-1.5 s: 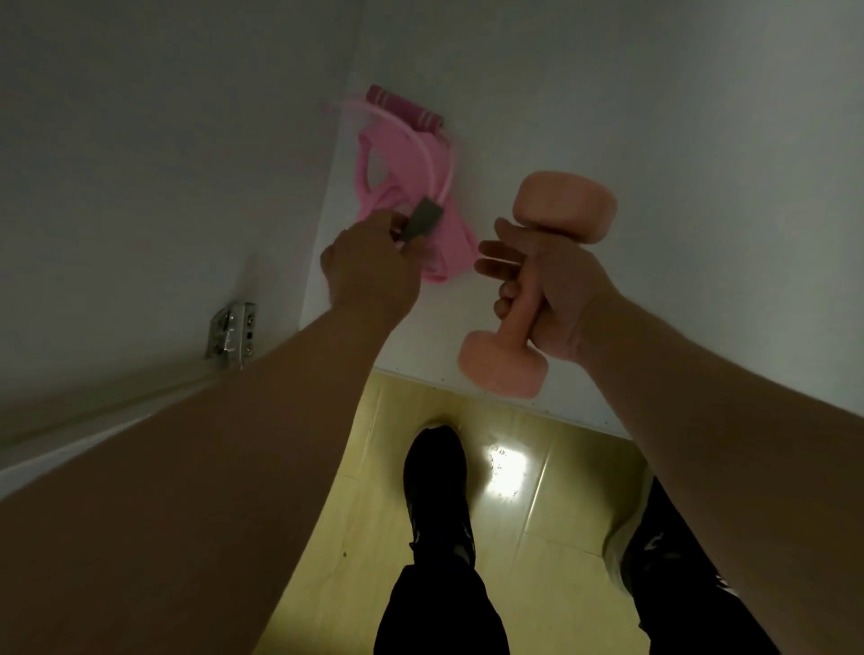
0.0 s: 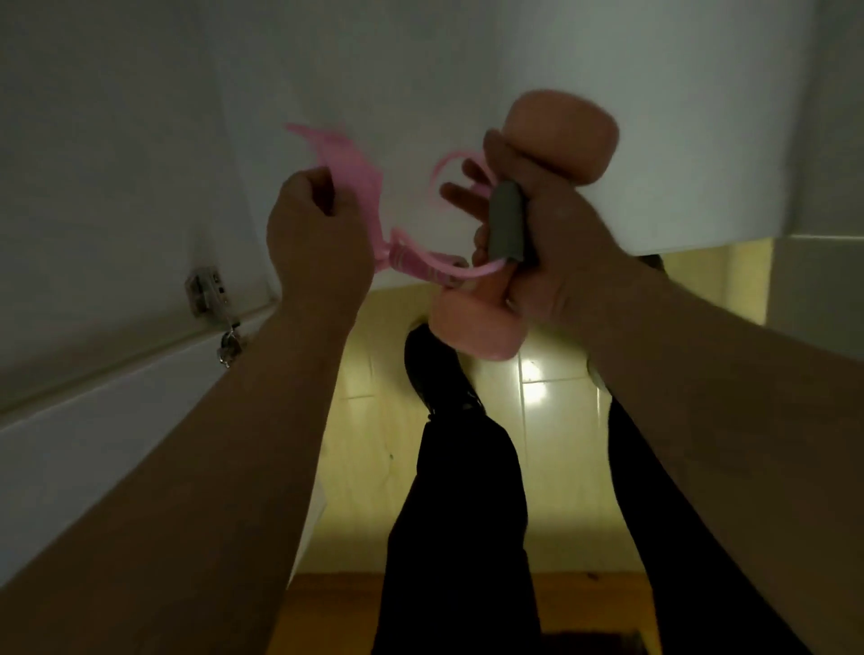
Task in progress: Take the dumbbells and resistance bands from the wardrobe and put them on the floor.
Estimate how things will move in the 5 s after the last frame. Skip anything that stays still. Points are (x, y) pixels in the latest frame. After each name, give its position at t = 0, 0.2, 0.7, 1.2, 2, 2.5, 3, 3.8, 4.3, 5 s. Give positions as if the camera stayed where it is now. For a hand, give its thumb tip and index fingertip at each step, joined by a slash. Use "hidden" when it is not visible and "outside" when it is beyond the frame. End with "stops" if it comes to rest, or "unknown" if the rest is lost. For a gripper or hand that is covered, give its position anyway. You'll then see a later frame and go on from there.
peach dumbbell: (520, 227) (558, 337) outside hidden hidden hidden hidden hidden hidden hidden
pink figure-eight tube band with grey sleeve: (505, 226) (553, 340) hidden hidden hidden hidden hidden hidden hidden hidden
flat pink bands with heart handles: (351, 182) (412, 226) outside hidden hidden hidden hidden hidden hidden hidden
left hand: (340, 181)/(342, 174) (396, 225)/(398, 207) unknown
right hand: (477, 148)/(463, 169) (530, 236)/(503, 271) unknown

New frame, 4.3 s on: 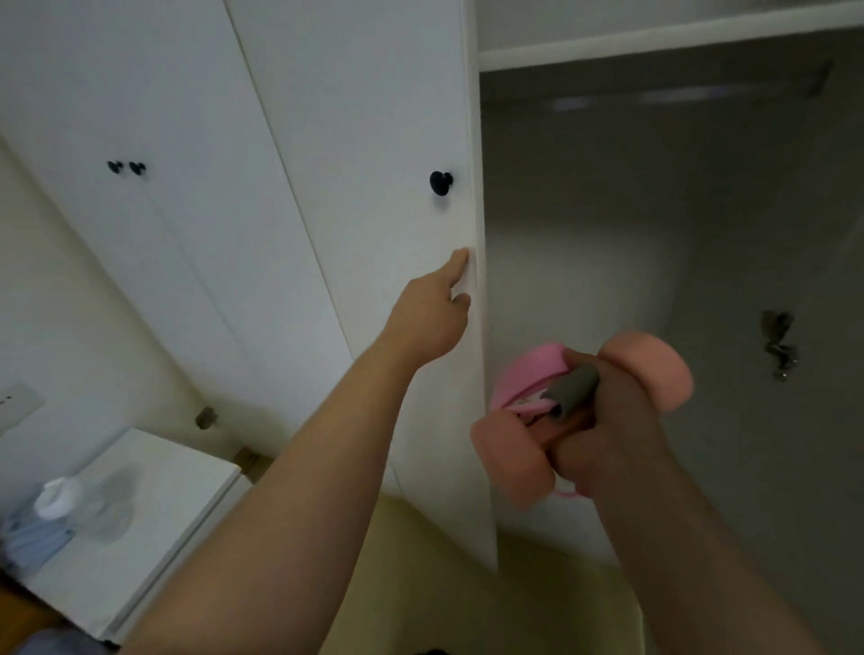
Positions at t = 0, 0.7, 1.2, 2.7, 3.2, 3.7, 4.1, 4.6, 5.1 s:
peach dumbbell: (581, 417) (576, 376) (553, 383) outside (616, 564) (583, 477) (601, 490) (632, 551) outside
pink figure-eight tube band with grey sleeve: (571, 390) (572, 351) (555, 360) outside (641, 539) (601, 451) (619, 464) (653, 527) outside
flat pink bands with heart handles: (529, 371) (539, 330) (524, 336) outside (615, 477) (578, 412) (594, 424) (616, 476) outside
white wardrobe door with black knob: (385, 243) (386, 200) (395, 197) hidden (429, 203) (429, 203) (429, 203) (429, 203) hidden
white wardrobe door with black knob: (823, 459) (823, 459) (823, 459) hidden hidden hidden (606, 230) (603, 217) (603, 217)
left hand: (461, 289)/(461, 240) (470, 265)/(495, 225) (474, 257)/(501, 222) unknown
right hand: (557, 351)/(534, 364) (557, 314)/(536, 332) (536, 318)/(531, 337) outside (650, 488)/(660, 497) (603, 408)/(603, 415) (621, 419)/(623, 427) (659, 484)/(660, 494) outside

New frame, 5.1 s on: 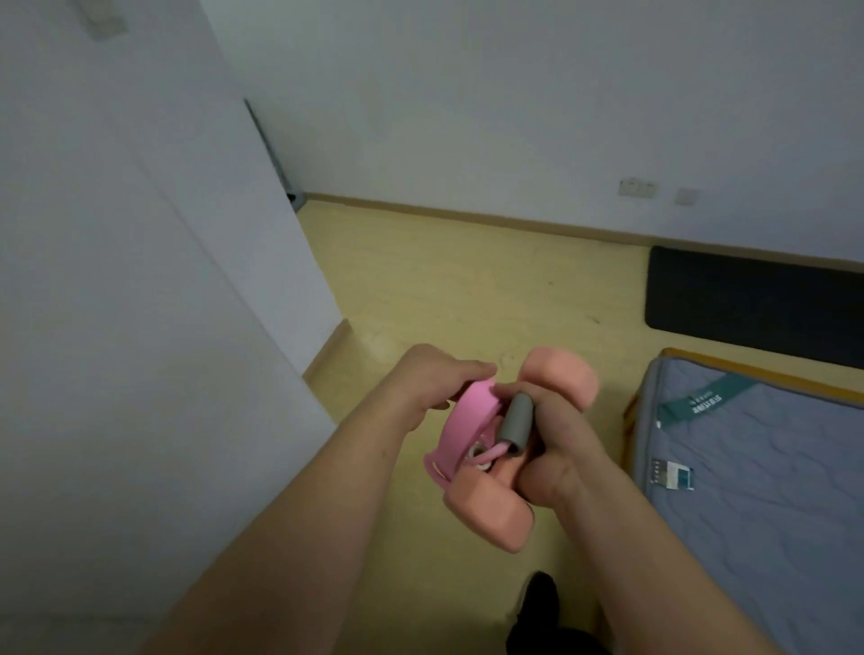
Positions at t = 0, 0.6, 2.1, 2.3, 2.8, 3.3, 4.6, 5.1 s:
peach dumbbell: (522, 447) (628, 259) (840, 82) outside outside outside outside outside
pink figure-eight tube band with grey sleeve: (514, 424) (624, 240) (839, 65) outside outside outside outside outside
flat pink bands with heart handles: (463, 424) (546, 231) (800, 95) (863, 77) outside outside outside outside
left hand: (497, 367)/(476, 385) (545, 199)/(552, 213) (848, 64)/(832, 84) outside outside outside outside outside
right hand: (483, 397)/(489, 398) (616, 219)/(622, 226) (855, 61)/(845, 63) outside outside outside outside outside

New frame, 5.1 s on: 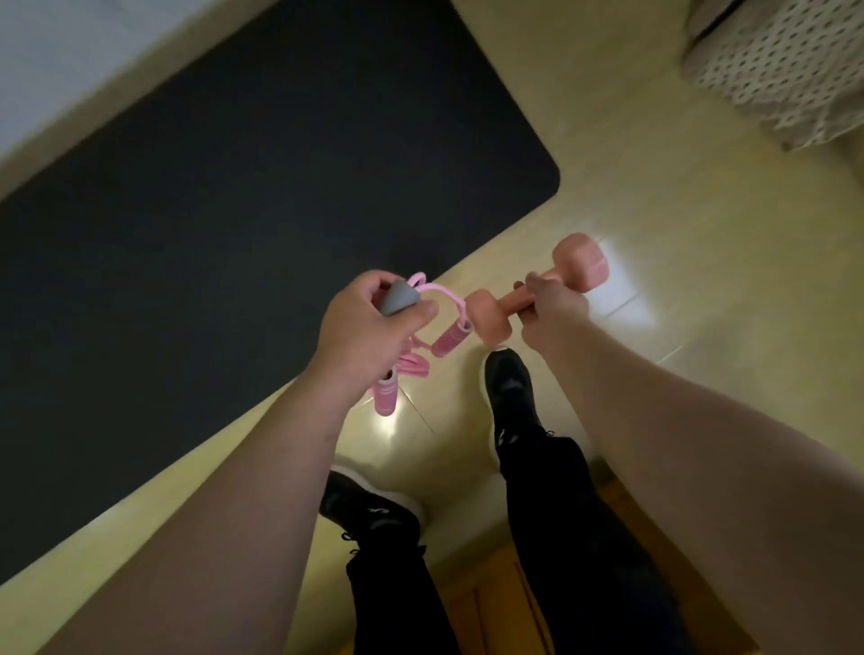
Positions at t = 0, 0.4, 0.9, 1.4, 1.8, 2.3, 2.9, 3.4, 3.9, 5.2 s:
peach dumbbell: (535, 289) (522, 268) (513, 254) stops
pink figure-eight tube band with grey sleeve: (400, 300) (421, 294) (422, 315) (400, 332) (376, 367) (354, 423) (374, 441) (369, 418) (399, 383) (408, 412)
flat pink bands with heart handles: (410, 358) (428, 337) (418, 356) (394, 378) (351, 358) (301, 418) (242, 443) (212, 450) (271, 411) (306, 405)
left hand: (437, 304)/(415, 295) (447, 298)/(433, 293) (441, 323)/(430, 312) (420, 340)/(411, 328) (365, 346)/(368, 347) (285, 413)/(284, 386) (223, 448)/(197, 439) (241, 460)/(231, 428) (297, 440)/(298, 411) (316, 433)/(327, 411)
right hand: (524, 281)/(529, 285) (515, 264)/(517, 261) (503, 248)/(508, 251) (450, 326)/(432, 285) (397, 353)/(388, 340) (385, 403)/(385, 390) (401, 431)/(400, 422) (384, 410)/(398, 387) (426, 386)/(422, 344) (441, 398)/(453, 385)

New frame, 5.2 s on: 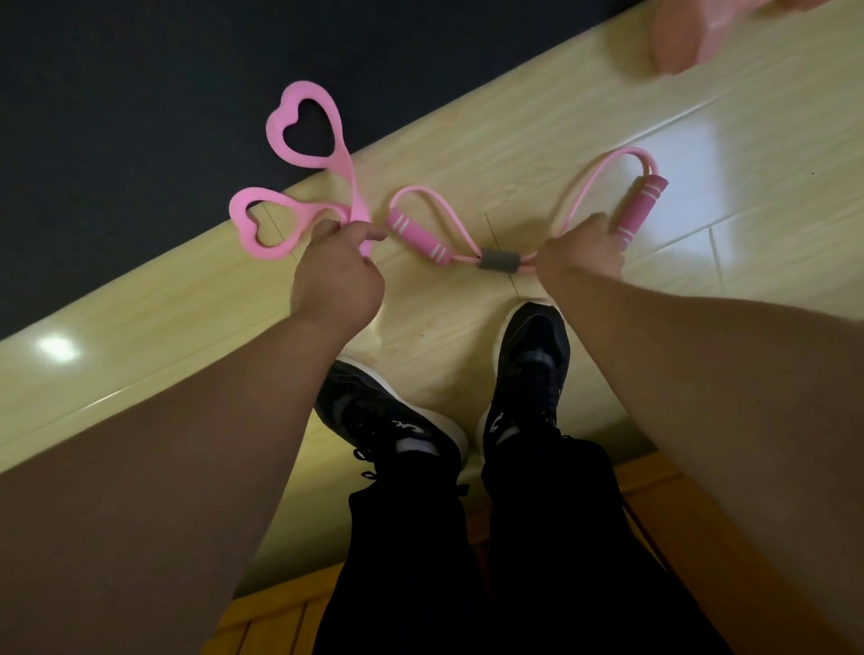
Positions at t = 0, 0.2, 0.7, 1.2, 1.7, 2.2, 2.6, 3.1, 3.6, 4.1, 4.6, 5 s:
pink figure-eight tube band with grey sleeve: (499, 261) (501, 260) (499, 258) (525, 114) (486, 104) (622, 108) (581, 98) (546, 114) (517, 163) (509, 172) (486, 139) (478, 122)
flat pink bands with heart handles: (344, 205) (353, 205) (357, 203) (350, 195) (355, 184) (361, 179) (367, 172) (355, 169) (334, 214) (319, 238) (321, 238) (314, 238)
left hand: (356, 257)/(376, 226) (372, 252)/(386, 223) (379, 250)/(393, 220) (371, 246)/(385, 212) (366, 241)/(386, 206) (376, 245)/(406, 179) (403, 220)/(409, 167) (449, 141)/(400, 143) (389, 224)/(387, 234) (376, 247)/(383, 259) (382, 233)/(378, 244) (388, 236)/(380, 243)
right hand: (558, 246)/(580, 230) (532, 267)/(537, 242) (548, 268)/(534, 248) (577, 103)/(571, 105) (508, 161)/(489, 118) (583, 207)/(585, 132) (572, 207)/(546, 169) (527, 242)/(566, 206) (618, 154)/(615, 132) (615, 230)/(626, 155) (586, 184)/(583, 157) (573, 169)/(570, 138)

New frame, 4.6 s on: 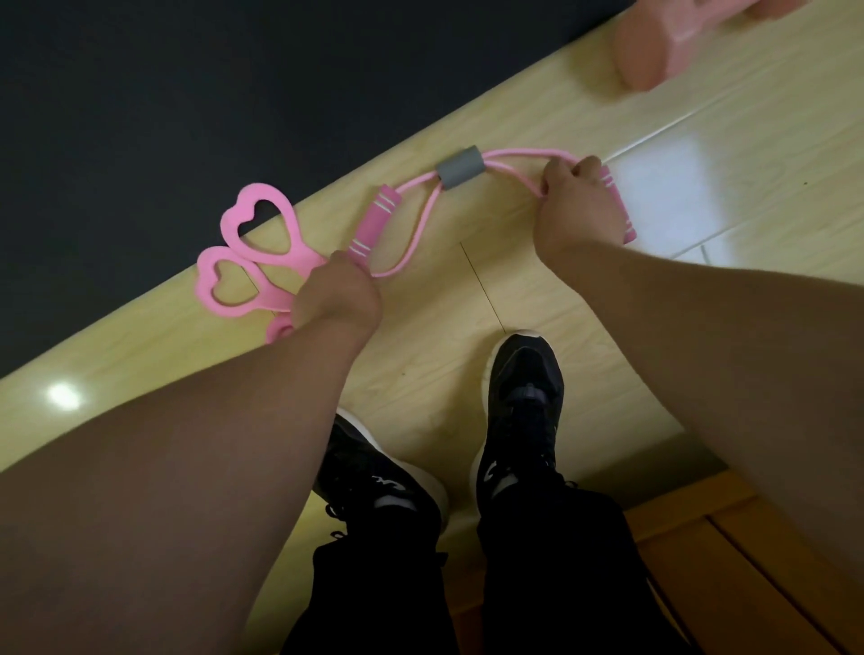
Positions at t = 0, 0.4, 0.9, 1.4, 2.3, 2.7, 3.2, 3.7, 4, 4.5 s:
pink figure-eight tube band with grey sleeve: (460, 167) (451, 151) (465, 161) stops
flat pink bands with heart handles: (292, 277) (285, 277) (187, 269) (144, 365) (171, 329) (154, 335) (71, 381) (130, 370) (134, 375) (100, 401)
left hand: (356, 268)/(354, 280) (363, 271)/(356, 278) (243, 345)/(236, 260) (44, 435)/(53, 372) (74, 418)/(78, 355) (48, 413)/(43, 347) outside (34, 452)/(55, 377) (40, 459)/(67, 394) (1, 493)/(5, 422)
right hand: (567, 207)/(562, 180) (551, 193)/(547, 162) (341, 309)/(285, 231) (229, 327)/(217, 319) (285, 294)/(265, 242) (268, 303)/(246, 244) (164, 354)/(156, 315) (234, 337)/(208, 297) (237, 339)/(207, 297) (207, 372)/(176, 325)

